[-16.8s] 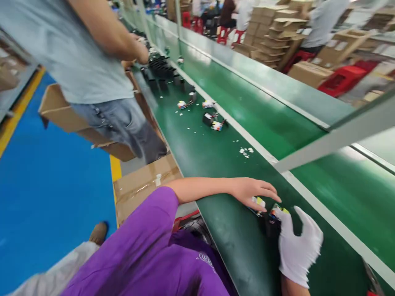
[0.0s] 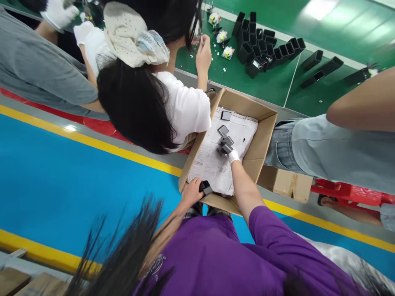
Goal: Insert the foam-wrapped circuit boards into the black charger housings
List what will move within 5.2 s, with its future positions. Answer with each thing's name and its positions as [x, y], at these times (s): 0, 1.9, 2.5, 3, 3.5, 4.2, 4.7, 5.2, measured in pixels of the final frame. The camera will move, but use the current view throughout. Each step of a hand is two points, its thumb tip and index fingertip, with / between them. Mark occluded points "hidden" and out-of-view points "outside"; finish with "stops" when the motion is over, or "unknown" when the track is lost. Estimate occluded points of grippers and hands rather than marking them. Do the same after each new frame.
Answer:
bunch of black charger housings: [206, 188] [185, 196] [183, 205] [194, 208] [270, 275] [363, 270] outside outside
small bunch of black charger housings: hidden [225, 152] [222, 158] [234, 187] outside outside outside outside
left hand: [202, 190]/[203, 184] [185, 186]/[192, 188] [182, 194]/[191, 194] [198, 202]/[205, 202] [287, 286]/[294, 292] [383, 277]/[394, 292] unknown
right hand: [222, 142]/[224, 141] [220, 169]/[223, 167] [218, 155]/[220, 153] [226, 187]/[228, 181] outside outside outside outside

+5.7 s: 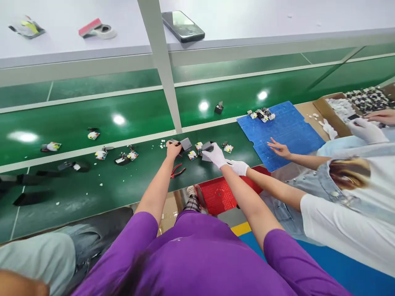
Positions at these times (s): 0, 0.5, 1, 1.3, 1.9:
bunch of black charger housings: [183, 146] [180, 138] stops
small bunch of black charger housings: [207, 150] [191, 137] stops
left hand: [182, 143]/[180, 142] [189, 143]/[186, 138] [173, 149]/[173, 147] [174, 163]/[170, 159] [179, 169]/[174, 159]
right hand: [203, 152]/[207, 148] [188, 133]/[190, 131] [200, 161]/[201, 164] [211, 169]/[211, 169] [232, 157]/[223, 159]

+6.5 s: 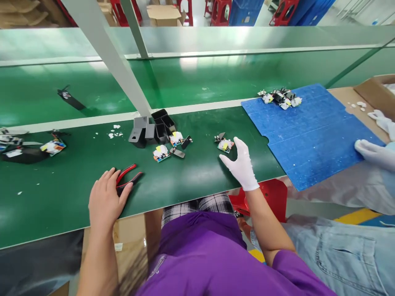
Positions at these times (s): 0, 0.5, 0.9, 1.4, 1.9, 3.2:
foam-wrapped circuit board: [225, 145] [226, 145] [234, 141] [224, 145] [201, 115] [184, 132]
right hand: [221, 155]/[230, 138] [221, 149]/[229, 140] [231, 146]/[237, 138] [224, 148]/[224, 142] [206, 112]/[201, 113] [192, 132]/[183, 126]

